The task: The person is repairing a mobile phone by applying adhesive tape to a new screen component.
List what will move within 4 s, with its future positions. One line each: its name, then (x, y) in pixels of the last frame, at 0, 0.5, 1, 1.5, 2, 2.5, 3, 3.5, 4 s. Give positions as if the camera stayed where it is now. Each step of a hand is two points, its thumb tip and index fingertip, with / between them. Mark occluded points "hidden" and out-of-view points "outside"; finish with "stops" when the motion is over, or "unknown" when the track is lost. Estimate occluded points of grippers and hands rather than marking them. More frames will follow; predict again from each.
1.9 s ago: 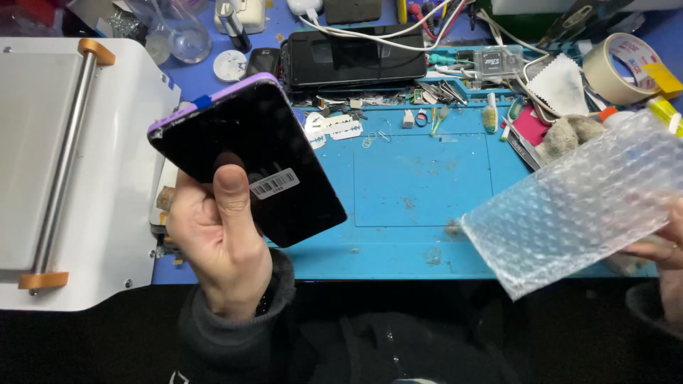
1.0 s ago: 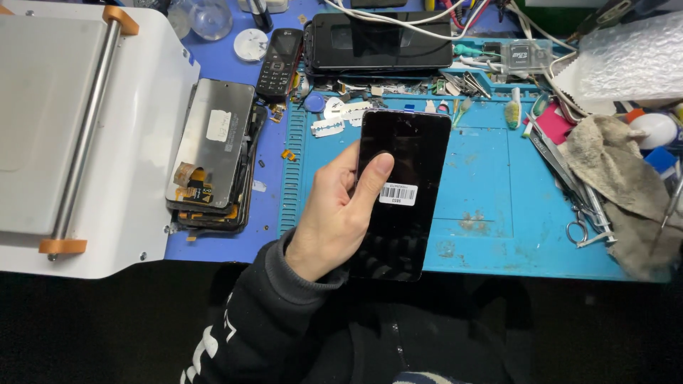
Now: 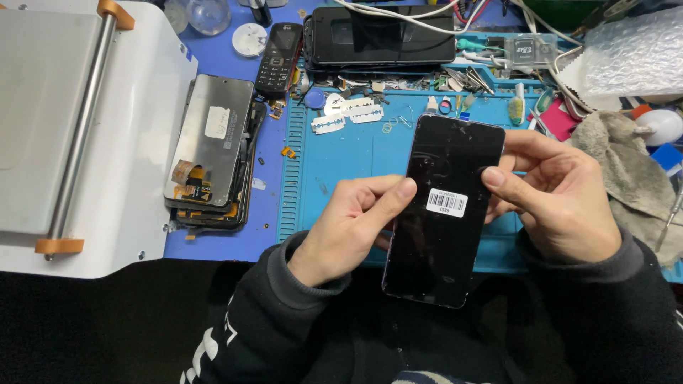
purple smartphone with new screen: (444, 211) (442, 223) (480, 174) (486, 185) (436, 212) (377, 164) (392, 178) (393, 192) (441, 213)
left hand: (407, 184)/(432, 201) (418, 200)/(412, 230) (380, 208)/(401, 224) (385, 230)/(414, 230) (441, 180)/(444, 147) (365, 145)/(372, 141) (389, 165)/(388, 152) (395, 176)/(393, 161) (403, 189)/(419, 198)
right hand: (489, 177)/(481, 145) (516, 156)/(498, 157) (587, 135)/(576, 151) (593, 127)/(576, 143) (473, 117)/(449, 118) (463, 220)/(446, 198) (449, 201)/(464, 230) (447, 213)/(445, 204) (474, 205)/(463, 189)

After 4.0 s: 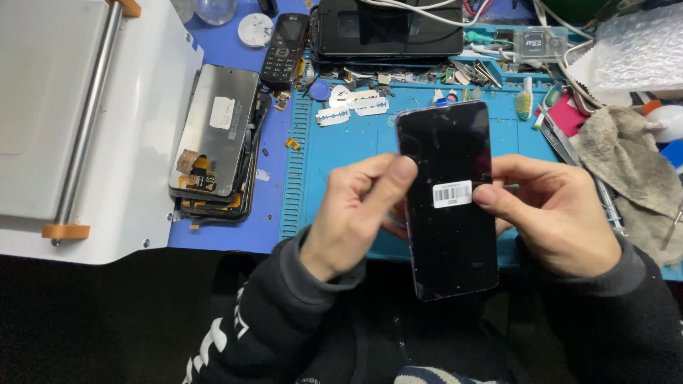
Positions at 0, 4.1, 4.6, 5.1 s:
purple smartphone with new screen: (447, 201) (422, 199) (416, 208) (421, 208)
bubble wrap sleeve: (640, 53) (640, 53) outside (681, 29)
left hand: (410, 174)/(425, 185) (425, 195)/(430, 178) (419, 203)/(420, 189) (425, 202)/(422, 191)
right hand: (480, 194)/(469, 178) outside outside outside/(679, 87)

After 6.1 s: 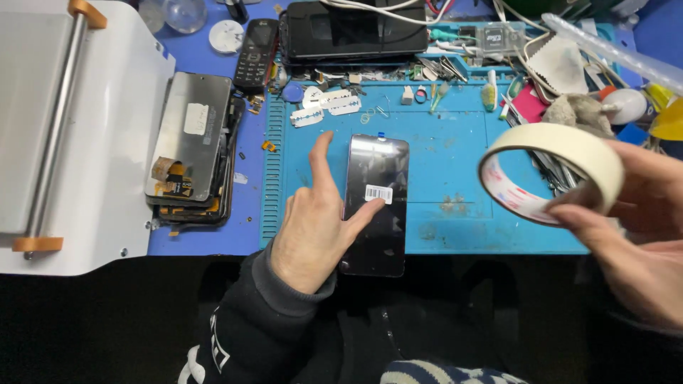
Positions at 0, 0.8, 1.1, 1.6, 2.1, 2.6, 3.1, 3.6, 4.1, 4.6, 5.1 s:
roll of masking tape: (551, 174) (454, 181) (444, 176) (434, 179) (443, 170) (441, 174) (446, 173) (445, 164) (438, 171) (438, 181) (448, 177)
left hand: (380, 202)/(326, 133) (380, 168)/(386, 153) (420, 208)/(409, 153) (426, 214)/(396, 194) (423, 214)/(405, 199) (412, 213)/(406, 191) (418, 209)/(406, 173) (402, 190)/(392, 154) (385, 186)/(398, 160) (388, 192)/(395, 166) (407, 194)/(408, 165)
right hand: (540, 210)/(545, 158) (464, 222)/(478, 195) (446, 240)/(456, 205) (441, 232)/(440, 213) (441, 224)/(443, 205) (442, 231)/(435, 207) (442, 226)/(439, 204) (443, 221)/(444, 201) (440, 224)/(441, 203) (438, 233)/(441, 211) (441, 228)/(447, 208)

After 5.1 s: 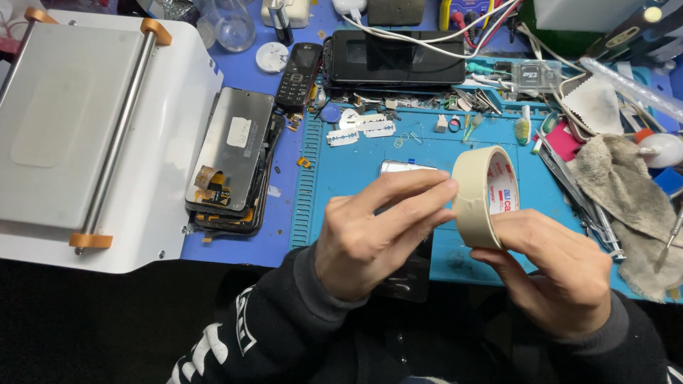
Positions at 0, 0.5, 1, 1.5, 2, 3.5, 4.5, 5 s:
purple smartphone with new screen: (414, 256) (414, 256) (414, 256) (414, 256) (414, 256) (414, 256) (414, 256) (412, 226)
roll of masking tape: (486, 197) (480, 200) (482, 197) (476, 197) (473, 197) (491, 191) (555, 187) (558, 187)
left hand: (445, 211)/(451, 183) (440, 208)/(442, 196) (430, 203)/(444, 178) (423, 199)/(435, 176) (439, 196)/(436, 183) (417, 171)/(413, 136) (415, 182)/(396, 144) (446, 237)/(376, 147)
right hand: (472, 247)/(482, 228) (468, 253)/(471, 232) (470, 248)/(477, 226) (464, 247)/(470, 230) (462, 246)/(466, 226) (477, 229)/(488, 203) (521, 206)/(509, 190) (547, 204)/(534, 193)

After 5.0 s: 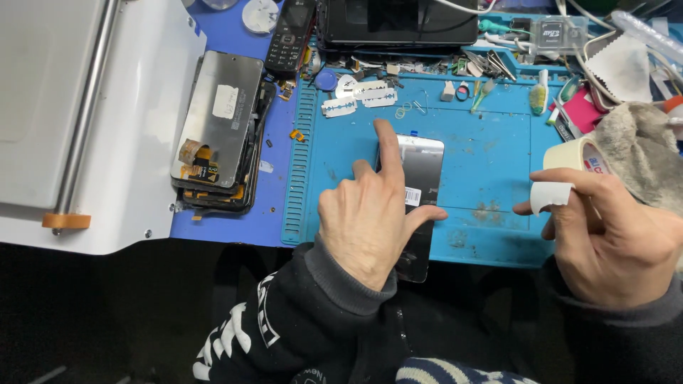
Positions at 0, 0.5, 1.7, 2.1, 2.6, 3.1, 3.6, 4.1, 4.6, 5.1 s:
purple smartphone with new screen: (412, 208) (422, 204) (438, 193) (445, 196) (441, 193) (428, 189) (436, 189) (442, 193) (439, 192) (431, 194)
roll of masking tape: (576, 165) (582, 164) (546, 222) (536, 209) (531, 197) (529, 194) (538, 187) (537, 184) (536, 181) (518, 188)
left hand: (448, 219)/(373, 121) (449, 219)/(391, 158) (446, 177)/(443, 135) (457, 184)/(447, 145) (448, 220)/(450, 137) (450, 233)/(439, 132) (444, 220)/(432, 119) (445, 223)/(432, 121) (444, 223)/(432, 119) (475, 215)/(441, 123)
right hand: (562, 185)/(548, 172) (569, 182)/(555, 170) (488, 230)/(502, 242) (473, 219)/(492, 234) (475, 208)/(499, 231) (472, 199)/(500, 224) (476, 194)/(500, 220) (476, 192)/(502, 218) (475, 192)/(498, 215) (473, 193)/(493, 213)

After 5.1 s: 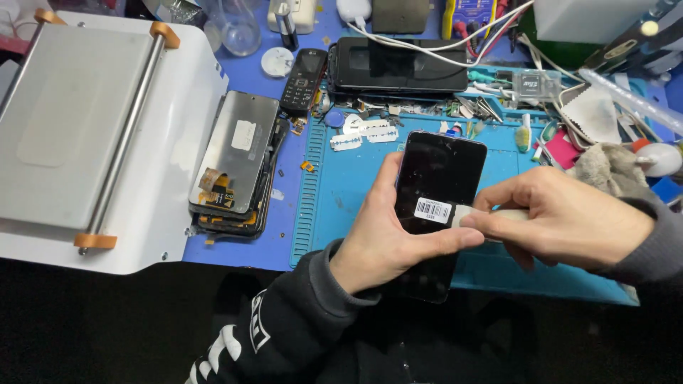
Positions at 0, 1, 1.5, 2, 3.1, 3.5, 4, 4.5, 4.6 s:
purple smartphone with new screen: (433, 217) (438, 224) (442, 243) (479, 221) (468, 219) (459, 221) (443, 219) (430, 215) (434, 214)
roll of masking tape: (510, 217) (530, 221) (547, 238) (555, 239) (535, 253) (561, 235) (549, 189) (522, 191) (523, 188)
left hand: (472, 238)/(440, 158) (451, 220)/(434, 172) (445, 233)/(439, 180) (458, 230)/(445, 161) (479, 265)/(477, 180) (467, 250)/(476, 204) (439, 224)/(466, 200) (445, 210)/(462, 190) (442, 209)/(463, 193)
right hand: (469, 221)/(489, 240) (480, 225)/(490, 245) (500, 245)/(491, 246) (505, 242)/(502, 250) (491, 264)/(473, 252) (520, 249)/(505, 227) (490, 211)/(502, 214) (468, 207)/(486, 215) (474, 207)/(489, 212)

